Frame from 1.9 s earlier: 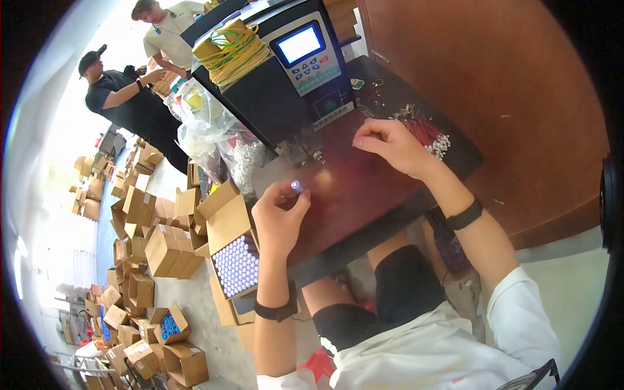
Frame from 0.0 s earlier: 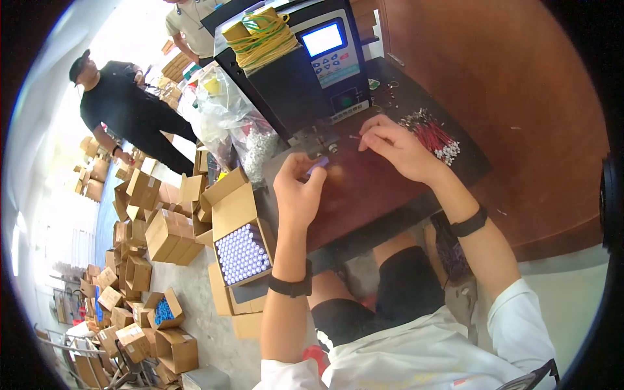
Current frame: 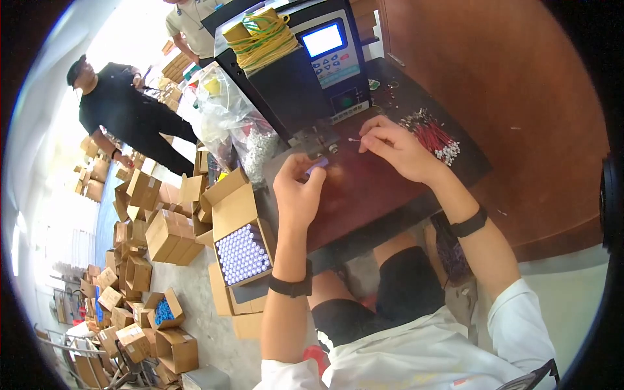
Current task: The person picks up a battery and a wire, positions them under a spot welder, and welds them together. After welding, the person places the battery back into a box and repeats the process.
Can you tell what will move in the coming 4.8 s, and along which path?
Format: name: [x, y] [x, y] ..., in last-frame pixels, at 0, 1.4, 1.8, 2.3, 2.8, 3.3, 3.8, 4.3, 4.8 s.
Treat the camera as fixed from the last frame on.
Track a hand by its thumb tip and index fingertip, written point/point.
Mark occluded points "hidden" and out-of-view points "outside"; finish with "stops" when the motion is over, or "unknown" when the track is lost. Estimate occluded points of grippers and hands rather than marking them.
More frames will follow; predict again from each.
purple cylindrical battery: [318, 166] [329, 161] [404, 144] hidden hidden hidden hidden hidden hidden
red wire with white connector: [359, 140] [339, 152] [414, 133] hidden hidden hidden hidden hidden hidden
purple cylindrical battery: hidden hidden hidden hidden hidden hidden hidden [248, 230] [305, 182]
red wire with white connector: hidden hidden hidden hidden hidden hidden [467, 185] [489, 164] [389, 149]
left hand: [319, 169]/[313, 167] [337, 167]/[327, 166] [327, 176]/[327, 162] [328, 174]/[333, 165] [313, 168]/[320, 162] [283, 182]/[287, 173] [256, 234]/[246, 229] [248, 227]/[240, 230] [313, 185]/[303, 176]
right hand: [366, 141]/[365, 149] [343, 154]/[345, 153] [421, 136]/[424, 138] [470, 167]/[474, 163] [443, 161]/[446, 155] [457, 184]/[456, 179] [479, 187]/[478, 189] [499, 165]/[499, 171] [404, 144]/[401, 143]

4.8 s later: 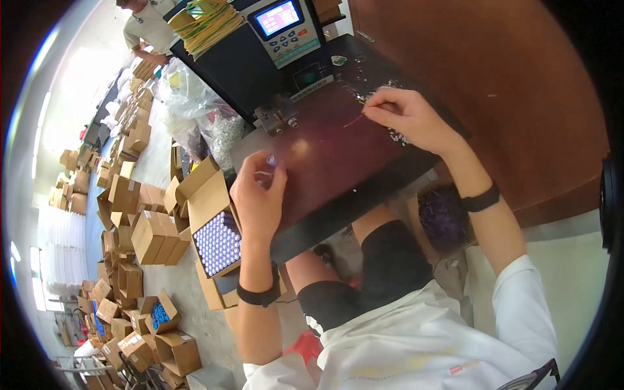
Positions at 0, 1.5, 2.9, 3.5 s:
purple cylindrical battery: [271, 162] [296, 138] [290, 143] [297, 138]
red wire with white connector: [356, 120] [326, 107] [313, 131] [311, 127]
left hand: [280, 164]/[269, 156] [303, 146]/[292, 139] [290, 143]/[285, 137] [305, 144]/[292, 145]
right hand: [370, 113]/[368, 113] [338, 104]/[337, 103] [325, 126]/[327, 132] [322, 122]/[324, 125]

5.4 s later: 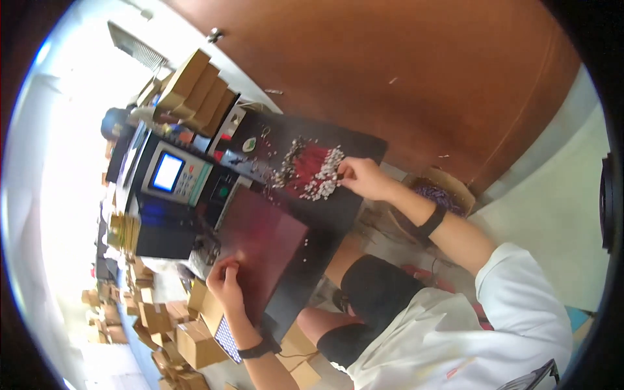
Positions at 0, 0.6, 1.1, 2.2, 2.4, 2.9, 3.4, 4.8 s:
purple cylindrical battery: hidden hidden hidden [238, 332] [222, 309] [226, 272] [236, 250] [233, 256]
red wire with white connector: hidden hidden hidden [298, 132] [274, 178] [248, 221] [241, 224] [238, 238]
left hand: [233, 264]/[236, 258] [207, 285]/[210, 279] [232, 332]/[226, 331] [239, 323]/[238, 321] [220, 311]/[220, 307] [234, 271]/[227, 267] [242, 253]/[239, 254] [234, 257]/[232, 255]
right hand: [344, 180]/[343, 172] [331, 196]/[333, 197] [336, 189]/[336, 191] [304, 130]/[308, 128] [278, 174]/[283, 172] [248, 220]/[250, 217] [239, 223]/[243, 220] [242, 233]/[241, 233]

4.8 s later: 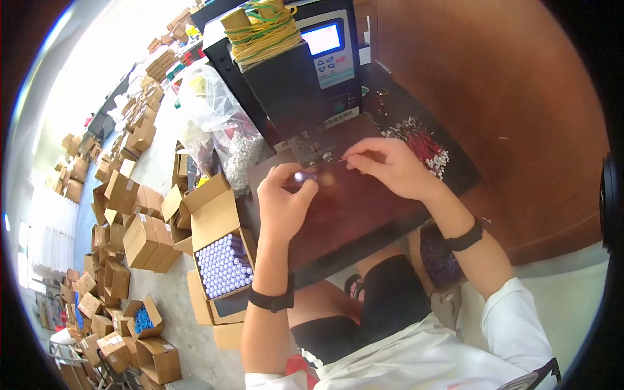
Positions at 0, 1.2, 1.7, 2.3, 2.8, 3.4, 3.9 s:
purple cylindrical battery: [306, 176] [319, 168] [320, 168] [446, 180] hidden hidden hidden
red wire with white connector: [340, 161] [328, 164] [328, 163] [459, 173] hidden hidden hidden
red wire with white connector: hidden hidden hidden hidden hidden [441, 182] [454, 173]
left hand: [310, 179]/[304, 176] [327, 177]/[317, 176] [327, 177]/[318, 176] [310, 187]/[317, 178] [281, 194]/[289, 186] [246, 271]/[245, 259] [242, 270]/[240, 264]
right hand: [353, 160]/[345, 159] [339, 168]/[338, 161] [339, 167]/[339, 161] [468, 180]/[468, 177] [437, 180]/[449, 179] [450, 190]/[451, 193] [470, 179]/[468, 181]

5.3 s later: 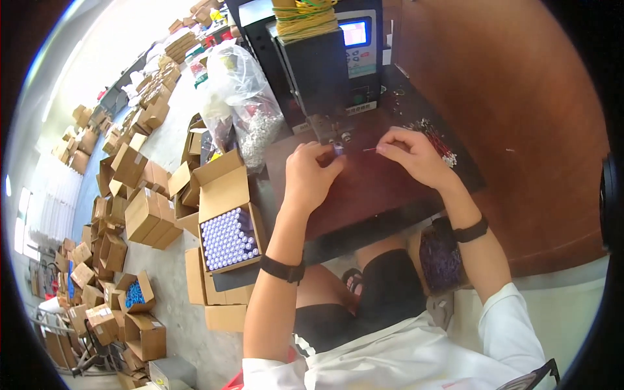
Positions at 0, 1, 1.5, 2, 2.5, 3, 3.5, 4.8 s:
purple cylindrical battery: [338, 151] [337, 151] [329, 156] [332, 153] [337, 150] [339, 151] [489, 214] hidden
red wire with white connector: [372, 149] [371, 143] [376, 145] [355, 148] [352, 141] [355, 144] [492, 226] hidden
left hand: [341, 160]/[331, 150] [339, 160]/[331, 152] [332, 157]/[323, 153] [339, 160]/[328, 155] [344, 160]/[331, 164] [345, 161]/[335, 153] [331, 164]/[337, 154] [232, 225]/[234, 219]
right hand: [383, 148]/[382, 152] [380, 141]/[377, 147] [388, 144]/[386, 145] [369, 144]/[369, 152] [362, 139]/[363, 145] [367, 140]/[369, 145] [499, 194]/[502, 199] [448, 183]/[453, 180]

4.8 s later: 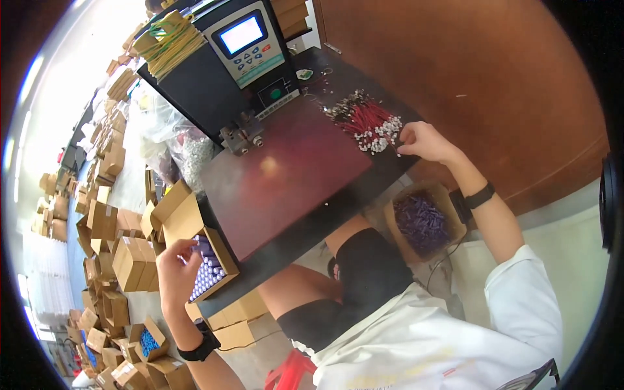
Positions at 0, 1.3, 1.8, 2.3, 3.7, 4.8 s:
purple cylindrical battery: [194, 246] [267, 153] stops
red wire with white connector: [396, 147] [303, 128] [304, 132] [301, 127] [300, 130] [281, 140]
left hand: [194, 253]/[195, 247] [273, 160]/[263, 155] [275, 160]/[265, 159] [274, 159]/[265, 157] [271, 163]/[259, 163] [275, 159]/[268, 162]
right hand: [399, 148]/[405, 144] [314, 121]/[317, 128] [317, 125]/[320, 132] [314, 120]/[316, 128] [314, 124]/[314, 127] [290, 135]/[295, 137]

